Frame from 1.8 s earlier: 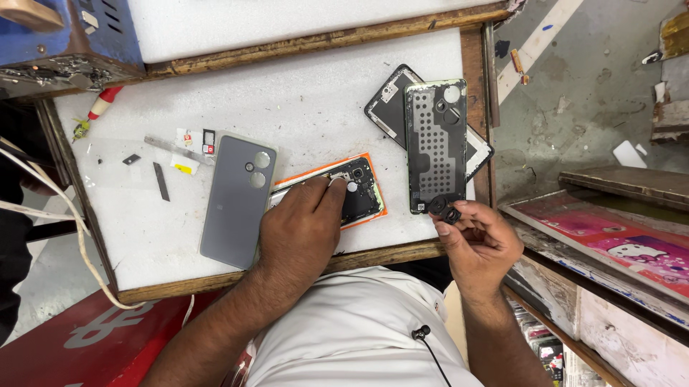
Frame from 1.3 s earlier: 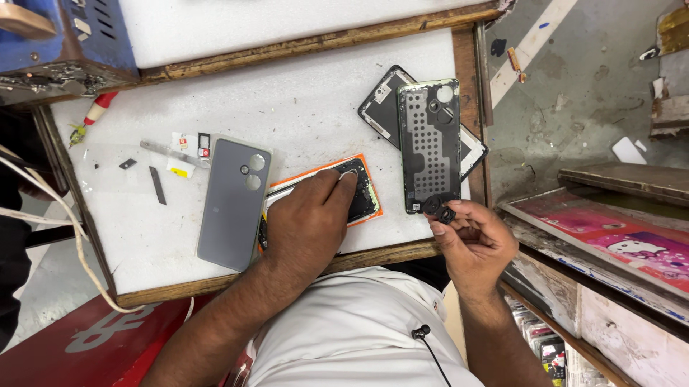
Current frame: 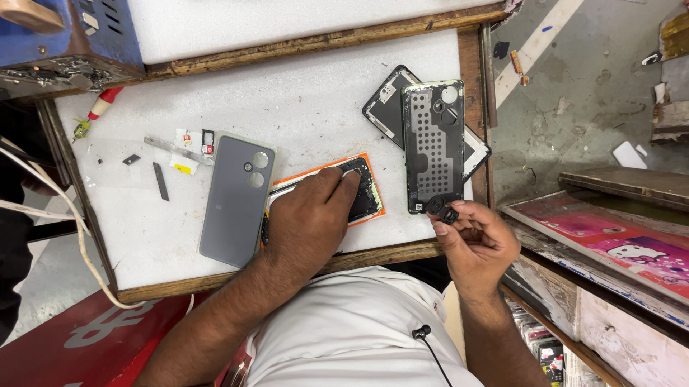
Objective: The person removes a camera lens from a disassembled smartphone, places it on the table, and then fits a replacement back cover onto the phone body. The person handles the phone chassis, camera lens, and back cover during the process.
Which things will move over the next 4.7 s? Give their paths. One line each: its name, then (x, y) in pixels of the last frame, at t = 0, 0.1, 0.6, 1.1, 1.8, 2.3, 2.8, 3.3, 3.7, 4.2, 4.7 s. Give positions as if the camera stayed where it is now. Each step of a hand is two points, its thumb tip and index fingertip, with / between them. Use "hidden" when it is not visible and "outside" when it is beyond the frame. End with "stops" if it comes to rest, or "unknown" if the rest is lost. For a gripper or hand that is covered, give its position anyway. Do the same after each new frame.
black dual camera lens piece: (442, 210) (441, 208) (441, 207) (386, 236) (355, 235) (363, 240) (357, 212) (353, 177) (356, 178) stops
left hand: (345, 196)/(352, 174) (345, 195)/(353, 173) (318, 152)/(343, 113) (320, 245)/(338, 236) (335, 259)/(331, 240) (342, 262)/(336, 233) (342, 233)/(330, 207) (340, 197)/(329, 173) (340, 199)/(332, 166) (328, 212)/(337, 181) (317, 210)/(324, 178)
right hand: (441, 223)/(456, 206) (440, 223)/(455, 205) (441, 223)/(455, 204) (396, 246)/(400, 229) (375, 245)/(372, 230) (373, 250)/(382, 220) (376, 230)/(396, 191) (383, 208)/(381, 185) (376, 209)/(375, 183) stops

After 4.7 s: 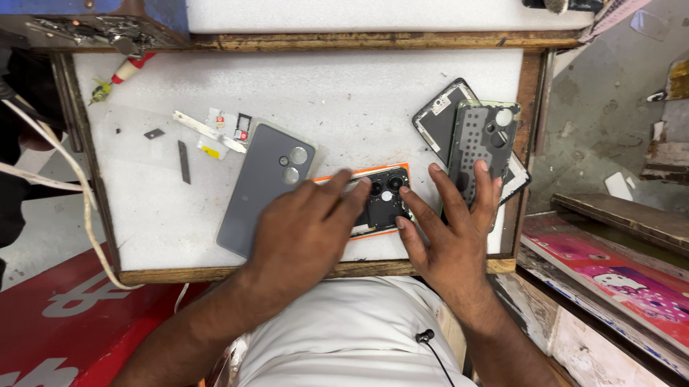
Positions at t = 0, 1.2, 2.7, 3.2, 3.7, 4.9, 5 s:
gray and green replacement back cover: (264, 187) (272, 189) (300, 266) (278, 293) (278, 305) (293, 221) (205, 210)
left hand: (348, 215)/(363, 183) (279, 255)/(235, 176) (242, 331)/(303, 241) (231, 364)/(320, 259) (233, 364)/(306, 291) (279, 281)/(261, 223) (232, 291)/(190, 219)
right hand: (400, 220)/(404, 195) (374, 284)/(368, 277) (335, 277)/(324, 273) (325, 298)/(315, 293) (331, 312)/(324, 302) (450, 251)/(444, 245) (430, 256)/(426, 251)

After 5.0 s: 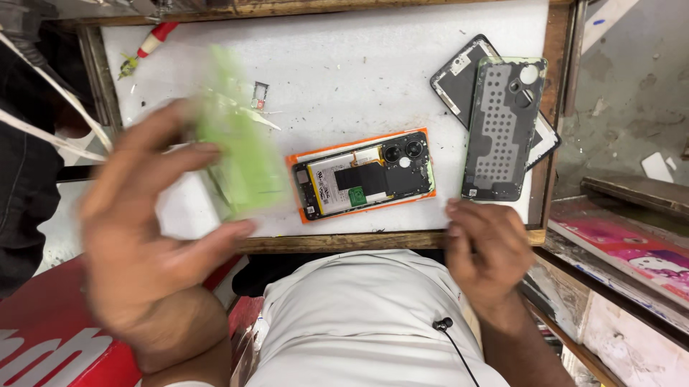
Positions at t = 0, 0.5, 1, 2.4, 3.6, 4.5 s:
black dual camera lens piece: (403, 152) (403, 152) (403, 152) (352, 131) (357, 129) (368, 142)
gray and green replacement back cover: (239, 140) (215, 165) (201, 148) stops
open phone chassis: (363, 175) (363, 175) (363, 175) (373, 168) (378, 175) (389, 185)
left hand: (262, 225)/(225, 149) (222, 207)/(203, 146) (318, 190)/(313, 139) (376, 199)/(361, 151) (378, 209)/(366, 157) (388, 219)/(375, 161)
right hand: (454, 217)/(450, 210) (402, 235)/(398, 221) (374, 244)/(367, 225) (409, 203)/(389, 153) (414, 222)/(411, 158) (426, 196)/(423, 144)

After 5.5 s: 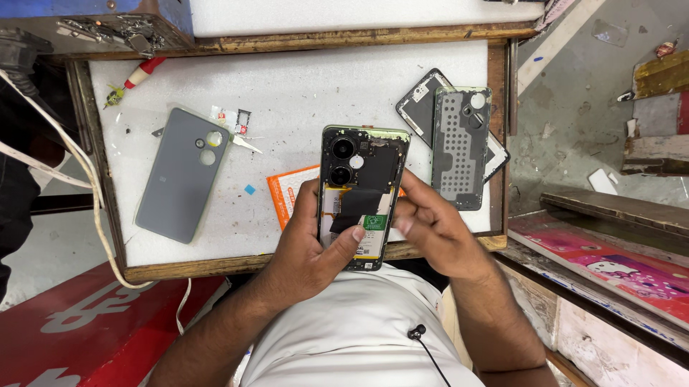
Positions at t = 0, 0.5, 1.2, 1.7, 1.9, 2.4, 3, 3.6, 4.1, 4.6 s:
black dual camera lens piece: (341, 161) (327, 150) (321, 143) (321, 143) (323, 146) (322, 147) (311, 142) (307, 143) (301, 141) (311, 145)
open phone chassis: (362, 198) (350, 188) (344, 183) (344, 183) (346, 185) (346, 185) (338, 180) (332, 180) (327, 177) (334, 178)
left hand: (358, 231)/(346, 179) (349, 220)/(334, 172) (346, 215)/(331, 171) (348, 217)/(332, 170) (347, 217)/(331, 170) (347, 219)/(329, 170) (344, 213)/(324, 170) (339, 212)/(323, 173) (337, 214)/(318, 172) (339, 215)/(317, 171)
right hand: (393, 213)/(384, 163) (389, 225)/(370, 194) (384, 247)/(372, 195) (384, 243)/(370, 194) (380, 252)/(370, 194) (380, 256)/(379, 198) (381, 249)/(369, 193) stops

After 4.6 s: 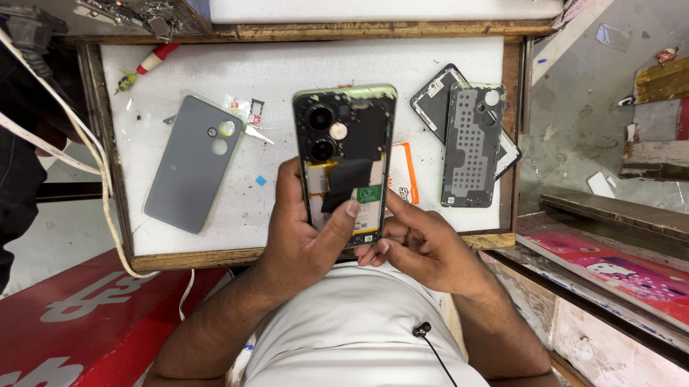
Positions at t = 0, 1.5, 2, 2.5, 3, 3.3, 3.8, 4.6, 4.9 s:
black dual camera lens piece: (322, 133) (252, 182) (255, 182) (261, 196) (265, 203) (267, 190) (270, 198) (266, 190) (270, 199)
open phone chassis: (344, 168) (313, 174) (315, 174) (318, 181) (319, 186) (321, 180) (323, 185) (319, 180) (321, 185)
left hand: (351, 204)/(329, 159) (353, 199)/(345, 178) (354, 198)/(349, 181) (359, 205)/(351, 184) (362, 207)/(355, 186) (362, 201)/(357, 184) (363, 204)/(358, 186) (361, 207)/(358, 186) (365, 209)/(356, 187)
right hand: (386, 243)/(382, 185) (393, 228)/(395, 176) (406, 217)/(398, 174) (419, 207)/(399, 176) (415, 213)/(398, 175) (412, 206)/(398, 178) (415, 205)/(399, 180) (411, 214)/(400, 183) (419, 207)/(403, 182)

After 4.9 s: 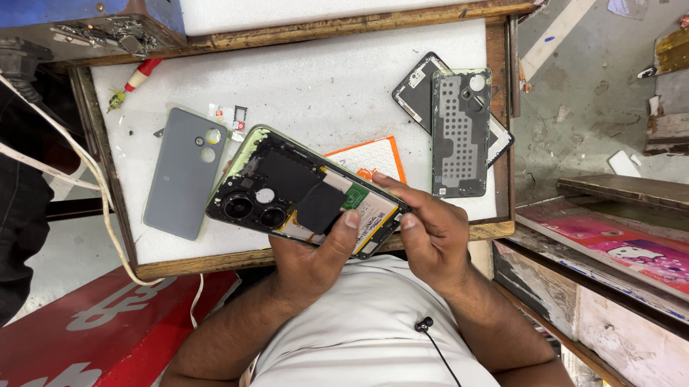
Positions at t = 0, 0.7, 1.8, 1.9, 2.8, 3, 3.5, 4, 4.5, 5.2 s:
black dual camera lens piece: (255, 212) (257, 207) (259, 204) (257, 201) (395, 154) (455, 125) (494, 141) (511, 152) (517, 159) (526, 166)
open phone chassis: (307, 195) (309, 193) (311, 192) (310, 191) (399, 202) (433, 177) (456, 186) (466, 193) (472, 196) (478, 200)
left hand: (351, 217)/(341, 195) (352, 215)/(342, 192) (353, 216)/(347, 196) (354, 216)/(348, 198) (388, 224)/(395, 203) (356, 230)/(367, 209) (367, 239)/(370, 205) (366, 235)/(372, 209) (369, 232)/(375, 206) (364, 220)/(380, 207)
right hand: (409, 210)/(391, 185) (409, 206)/(392, 185) (421, 217)/(395, 194) (411, 220)/(395, 193) (423, 181)/(376, 151) (462, 169)/(442, 119) (489, 186)/(477, 127) (503, 197)/(479, 139) (507, 204)/(484, 145) (513, 213)/(498, 153)

